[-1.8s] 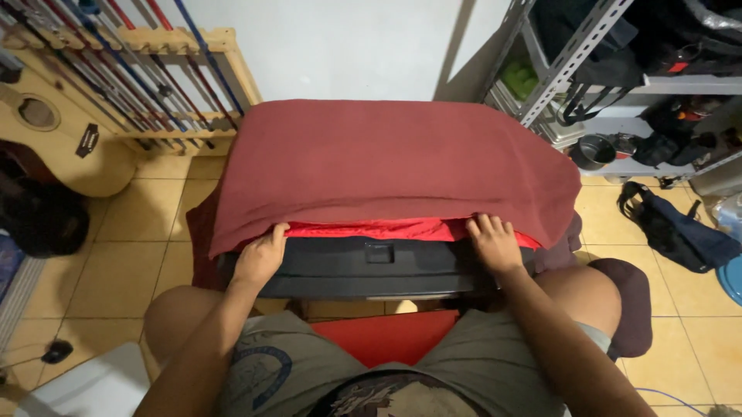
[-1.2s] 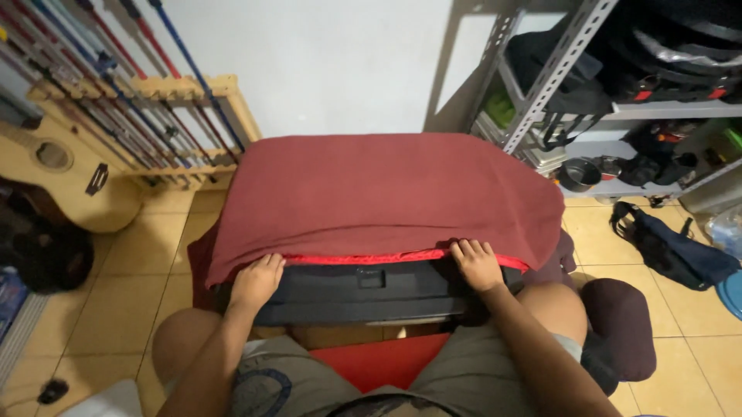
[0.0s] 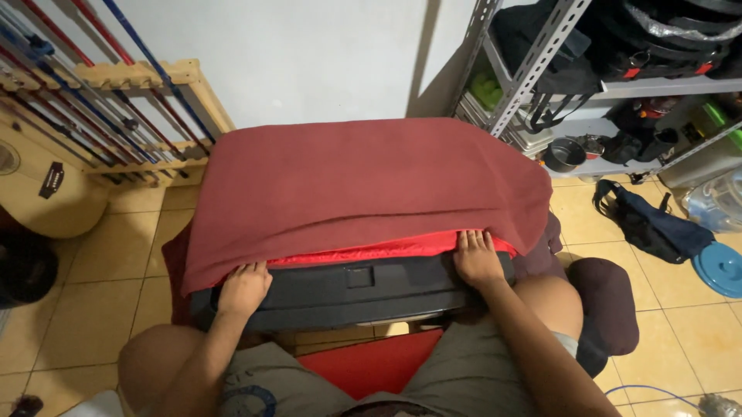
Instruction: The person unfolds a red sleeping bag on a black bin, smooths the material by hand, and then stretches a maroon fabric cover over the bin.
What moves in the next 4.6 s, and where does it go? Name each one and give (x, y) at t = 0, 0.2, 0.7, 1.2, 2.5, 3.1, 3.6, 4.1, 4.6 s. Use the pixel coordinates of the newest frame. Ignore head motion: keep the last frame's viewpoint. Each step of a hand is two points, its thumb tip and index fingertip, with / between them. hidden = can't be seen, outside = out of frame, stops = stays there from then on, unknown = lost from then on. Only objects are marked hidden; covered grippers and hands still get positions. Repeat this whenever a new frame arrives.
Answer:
maroon fabric cover with red satin lining: (362, 192) (363, 192) (368, 191) (368, 193) (337, 189) (353, 200) (348, 202) (358, 198) (366, 197)
left hand: (262, 272)/(261, 263) (257, 270)/(257, 265) (253, 271)/(250, 264) (215, 276)/(216, 265) (96, 246)/(99, 240) (238, 274)/(227, 245) (457, 275)/(463, 243) (447, 232)/(443, 223) (488, 228)/(475, 217)
right hand: (458, 254)/(464, 231) (460, 248)/(464, 232) (526, 243)/(521, 238) (543, 242)/(538, 241) (474, 247)/(461, 224) (464, 258)/(457, 237) (499, 239)/(505, 243) (503, 217)/(498, 225) (509, 216)/(493, 220)

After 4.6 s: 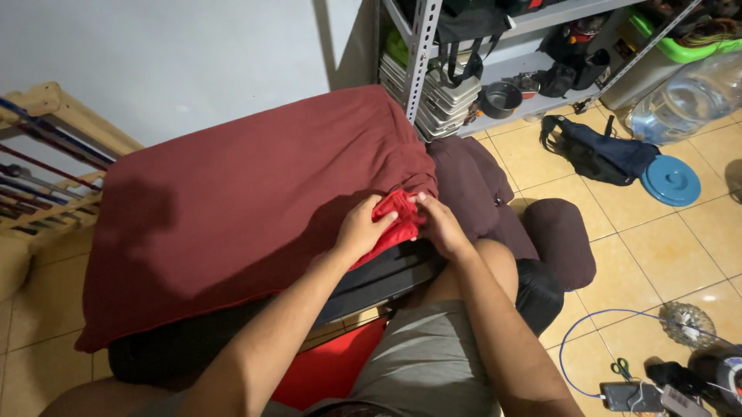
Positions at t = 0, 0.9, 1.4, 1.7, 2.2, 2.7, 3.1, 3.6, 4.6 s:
left hand: (397, 212)/(386, 202) (383, 211)/(377, 198) (391, 237)/(399, 220) (371, 247)/(385, 231) (265, 269)/(271, 256) (235, 302)/(237, 298) (238, 305)/(239, 297) (245, 305)/(248, 300) (209, 300)/(208, 285)
right hand: (416, 195)/(407, 200) (400, 217)/(410, 205) (411, 215)/(413, 199) (413, 211)/(424, 193) (415, 218)/(417, 184) (409, 233)/(423, 213) (396, 236)/(414, 208) (416, 229)/(432, 203) (462, 196)/(473, 192)

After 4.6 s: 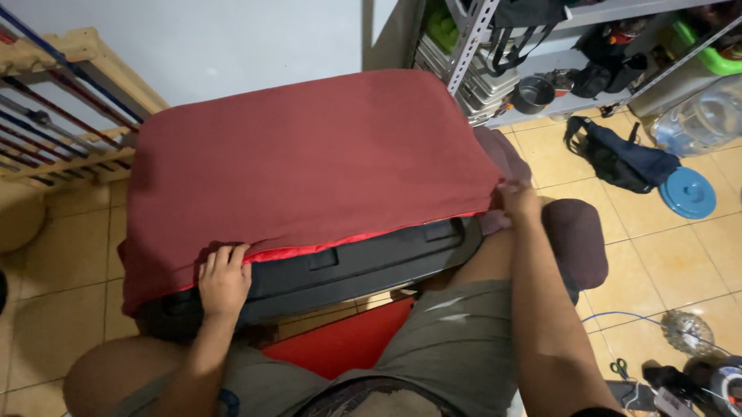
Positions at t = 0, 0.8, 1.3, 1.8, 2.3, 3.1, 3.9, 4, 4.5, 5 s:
left hand: (244, 262)/(245, 247) (228, 243)/(237, 237) (241, 258)/(238, 247) (240, 258)/(237, 245) (227, 250)/(227, 239) (216, 254)/(220, 244) (252, 277)/(252, 256) (256, 277)/(257, 249) (227, 265)/(239, 233) (195, 282)/(201, 248)
right hand: (499, 184)/(509, 181) (493, 192)/(506, 164) (470, 186)/(481, 173) (480, 182)/(487, 168) (481, 185)/(505, 148) (470, 189)/(480, 196) (494, 185)/(509, 180) (493, 183)/(508, 181) (493, 178)/(507, 178) (539, 178)/(554, 180)

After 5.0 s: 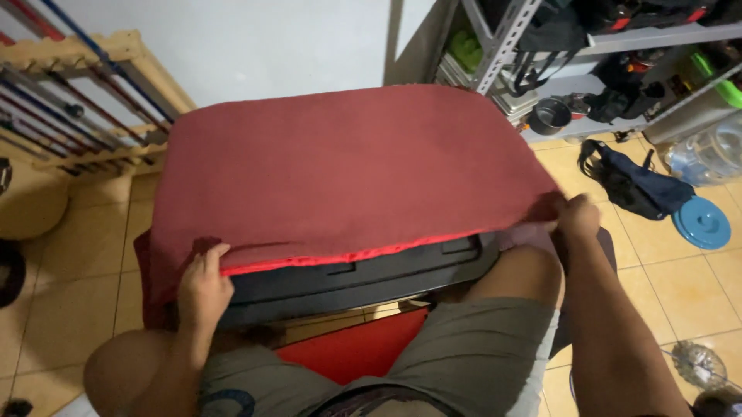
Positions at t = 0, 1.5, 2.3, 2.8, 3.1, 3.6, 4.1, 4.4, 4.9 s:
maroon fabric cover with red satin lining: (341, 177) (277, 176) (316, 189) (326, 184) (325, 169) (299, 66) (328, 161) (340, 181) (353, 182)
left hand: (216, 279)/(225, 246) (196, 271)/(202, 252) (224, 281)/(222, 260) (144, 266)/(147, 251) (166, 283)/(168, 265) outside (135, 275)/(154, 260) (206, 285)/(204, 262) (293, 260)/(296, 251)
right hand: (558, 199)/(572, 203) (496, 179)/(468, 144) (441, 253)/(424, 218) (406, 246)/(390, 229) (474, 202)/(465, 184) (534, 70)/(529, 56) (534, 196)/(518, 178) (509, 206)/(504, 192) (294, 260)/(291, 245)

